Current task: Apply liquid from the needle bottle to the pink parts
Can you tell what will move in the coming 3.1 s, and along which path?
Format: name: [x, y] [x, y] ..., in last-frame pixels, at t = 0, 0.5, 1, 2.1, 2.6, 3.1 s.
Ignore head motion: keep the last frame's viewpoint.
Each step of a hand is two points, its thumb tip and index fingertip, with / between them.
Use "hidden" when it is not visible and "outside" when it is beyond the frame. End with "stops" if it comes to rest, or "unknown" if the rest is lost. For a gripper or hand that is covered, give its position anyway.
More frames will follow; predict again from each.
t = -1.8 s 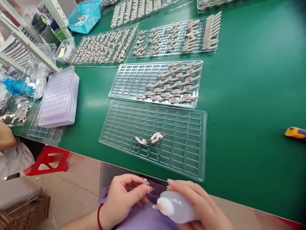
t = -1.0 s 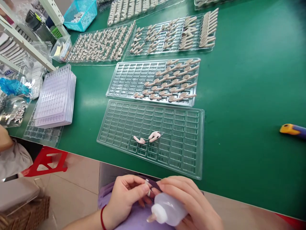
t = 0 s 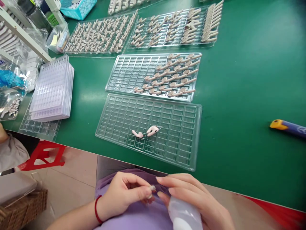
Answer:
translucent needle bottle: [185, 215] [159, 194] [158, 193] [197, 176] [206, 178] [217, 181]
pink earbud shell: [152, 188] [144, 174] [144, 173] [130, 97] [135, 81] [141, 79]
left hand: [154, 190]/[154, 194] [148, 174]/[148, 179] [148, 172]/[149, 178] [126, 100]/[131, 102] [131, 81]/[133, 85] [157, 135]/[151, 124]
right hand: [168, 192]/[169, 195] [162, 181]/[155, 180] [162, 180]/[154, 179] [182, 170]/[183, 159] unknown

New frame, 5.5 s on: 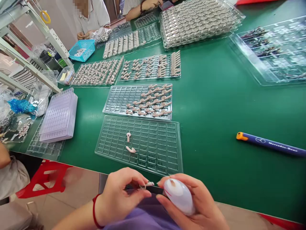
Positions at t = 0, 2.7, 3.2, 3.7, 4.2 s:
translucent needle bottle: [179, 195] hidden [154, 207] [154, 207] [174, 218]
pink earbud shell: [148, 185] [138, 191] [140, 190] [141, 189] [137, 189]
left hand: [151, 194]/[146, 191] [139, 194]/[140, 194] [143, 189]/[142, 196] [145, 187]/[143, 195] [139, 195]/[140, 191]

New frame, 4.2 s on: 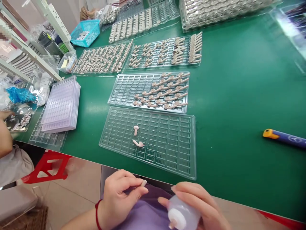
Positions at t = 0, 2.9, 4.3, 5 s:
translucent needle bottle: [184, 214] [184, 196] [194, 207] [164, 210]
pink earbud shell: [136, 130] [140, 169] [139, 168] [148, 187]
left hand: [145, 189]/[146, 185] [132, 174]/[143, 170] [132, 173]/[142, 171] [150, 190]/[150, 190]
right hand: [171, 196]/[174, 194] [178, 198]/[179, 183] [184, 206]/[183, 185] [162, 195]/[157, 194]

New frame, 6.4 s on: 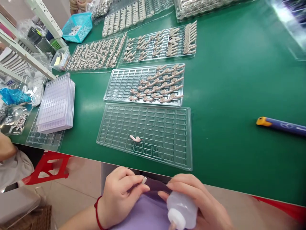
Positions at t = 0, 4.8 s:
pink earbud shell: [135, 139] [135, 164]
left hand: [146, 186]/[147, 180] [129, 167]/[135, 164]

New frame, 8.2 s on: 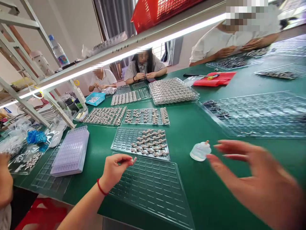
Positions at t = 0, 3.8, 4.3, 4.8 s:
pink earbud shell: [133, 161] [114, 142] hidden hidden
left hand: [132, 161]/[133, 160] [115, 142]/[115, 143] [111, 138]/[110, 136] [116, 143]/[115, 141]

